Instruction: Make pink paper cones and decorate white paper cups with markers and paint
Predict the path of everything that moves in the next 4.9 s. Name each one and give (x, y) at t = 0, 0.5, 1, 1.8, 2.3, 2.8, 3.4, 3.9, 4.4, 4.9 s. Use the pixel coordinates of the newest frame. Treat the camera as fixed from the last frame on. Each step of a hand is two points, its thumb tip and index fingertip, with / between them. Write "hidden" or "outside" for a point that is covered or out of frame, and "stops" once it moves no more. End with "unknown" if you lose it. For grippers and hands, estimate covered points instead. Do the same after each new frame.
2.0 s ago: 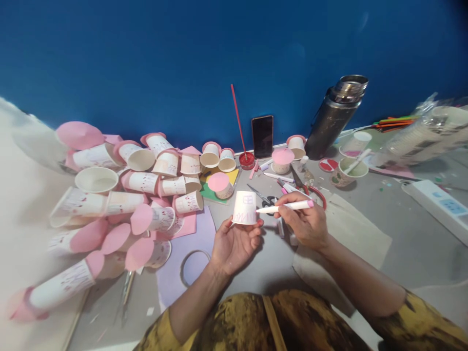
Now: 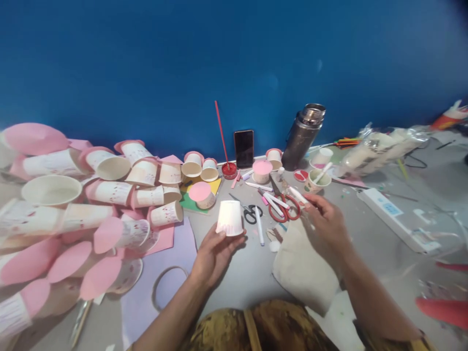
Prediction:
white paper cup with pink drawings: (230, 218) (220, 213) (220, 214) (220, 218) (230, 225) (236, 214) (232, 222) (223, 216) (221, 216) (220, 219)
white marker with pink end: (300, 197) (266, 207) (267, 208) hidden hidden hidden hidden (268, 216) stops
left hand: (229, 233)/(231, 221) (212, 226)/(228, 221) (212, 227)/(231, 218) (220, 237)/(196, 207) (219, 241)/(213, 214) (220, 236)/(206, 214) (227, 236)/(226, 242) (215, 228)/(217, 227) (212, 227)/(213, 226) (214, 230)/(210, 231)
right hand: (305, 204)/(301, 199) (274, 210)/(270, 205) (271, 213)/(268, 207) (253, 199)/(250, 199) (243, 225)/(237, 209) (244, 219)/(242, 202) (242, 227)/(238, 205) (262, 189)/(260, 193) (259, 201)/(258, 204) (241, 162)/(240, 163)

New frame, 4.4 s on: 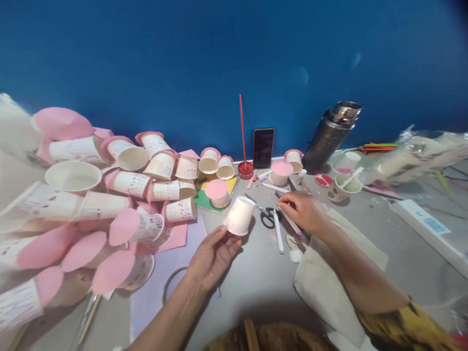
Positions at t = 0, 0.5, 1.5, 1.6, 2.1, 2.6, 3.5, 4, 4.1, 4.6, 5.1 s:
white paper cup with pink drawings: (239, 215) (238, 219) (236, 221) (232, 216) (218, 190) (222, 196) stops
long red paintbrush: (243, 132) (243, 132) (288, 128) (297, 135) (320, 179) (290, 194) (291, 195) (294, 196) (294, 196) (294, 197) (296, 200)
left hand: (229, 227)/(230, 225) (231, 230)/(227, 231) (232, 231)/(229, 232) (227, 227)/(225, 229) (224, 210)/(222, 218) (222, 216)/(223, 225) stops
right hand: (279, 202)/(278, 206) (262, 160)/(260, 161) (269, 129)/(270, 142) (280, 129)/(281, 143) (300, 181)/(294, 178) (272, 197)/(266, 195) (267, 198)/(260, 196) (265, 200)/(258, 199) (270, 197)/(262, 195) (271, 197)/(263, 195) (271, 202)/(266, 201)

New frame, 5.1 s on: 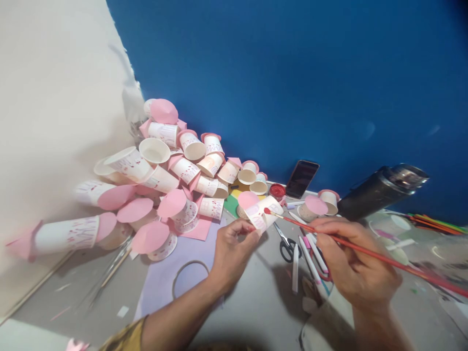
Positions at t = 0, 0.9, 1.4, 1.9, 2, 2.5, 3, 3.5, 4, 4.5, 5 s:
long red paintbrush: (358, 248) (358, 251) (357, 251) (357, 253) (357, 254) (358, 253) (358, 253) (359, 253) (359, 253) (360, 255) (361, 259)
right hand: (318, 237)/(316, 234) (310, 234)/(308, 233) (312, 235)/(310, 233) (312, 238)/(308, 239) (310, 238)/(307, 239) (313, 237)/(310, 237) (312, 236)/(309, 235) (312, 236)/(309, 236) (315, 237)/(312, 236) (310, 238)/(307, 238) (309, 239)/(305, 239)

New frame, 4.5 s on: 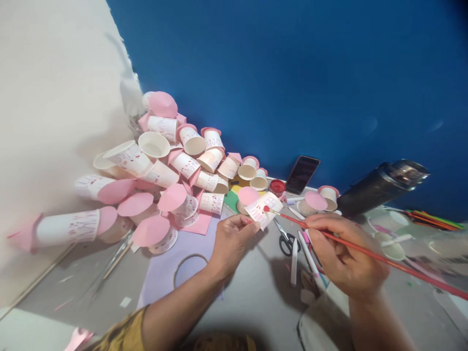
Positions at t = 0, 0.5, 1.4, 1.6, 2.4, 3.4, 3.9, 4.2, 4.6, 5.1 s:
left hand: (261, 223)/(255, 231) (263, 224)/(256, 231) (261, 219)/(253, 225) (260, 217)/(253, 225) (261, 218)/(253, 226) (261, 218)/(255, 227) (258, 218)/(252, 223) (255, 216)/(252, 220) stops
right hand: (310, 231)/(306, 231) (308, 232)/(305, 232) (308, 232)/(305, 233) (309, 231)/(307, 232) (312, 231)/(309, 231) (311, 233)/(307, 232) (317, 229)/(315, 228) (313, 233)/(309, 232) stops

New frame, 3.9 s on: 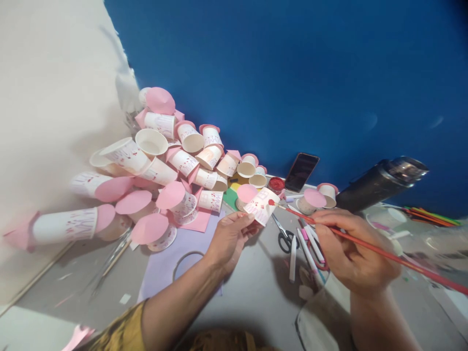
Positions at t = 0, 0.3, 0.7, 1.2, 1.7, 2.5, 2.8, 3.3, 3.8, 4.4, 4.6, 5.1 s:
white paper cup with pink drawings: (262, 206) (261, 205) (262, 205) (261, 205) (261, 205) (262, 205) (263, 205) (267, 209) (283, 222) (256, 206) (252, 203) (257, 210)
long red paintbrush: (362, 244) (358, 246) (359, 248) (359, 247) (360, 247) (363, 247) (363, 247) (369, 246) (347, 234) (365, 249) (352, 256) (343, 258)
left hand: (257, 215)/(251, 220) (254, 213)/(250, 217) (252, 213)/(249, 215) (251, 213)/(249, 215) (254, 213)/(250, 218) (252, 213)/(250, 215) (251, 214)/(250, 215) (250, 215)/(252, 213) (268, 224)/(273, 225) (257, 223)/(256, 232) (254, 221)/(253, 227) (259, 221)/(255, 230)
right hand: (315, 226)/(314, 225) (311, 230)/(308, 228) (311, 229)/(307, 229) (312, 230)/(310, 229) (313, 230)/(310, 227) (313, 231)/(311, 228) (314, 231)/(311, 228) (330, 214)/(320, 207) (303, 212)/(299, 200) (353, 230)/(323, 221) (329, 240)/(320, 239) (308, 243)/(304, 242)

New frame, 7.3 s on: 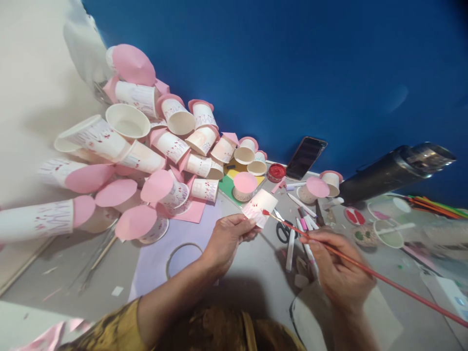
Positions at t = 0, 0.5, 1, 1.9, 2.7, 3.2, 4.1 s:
long red paintbrush: (358, 264) (359, 264) (360, 265) (361, 267) (359, 274) (358, 275) (363, 276)
right hand: (310, 241)/(309, 239) (312, 242)/(313, 241) (314, 242)/(315, 241) (313, 242)/(314, 239) (312, 246)/(312, 248) stops

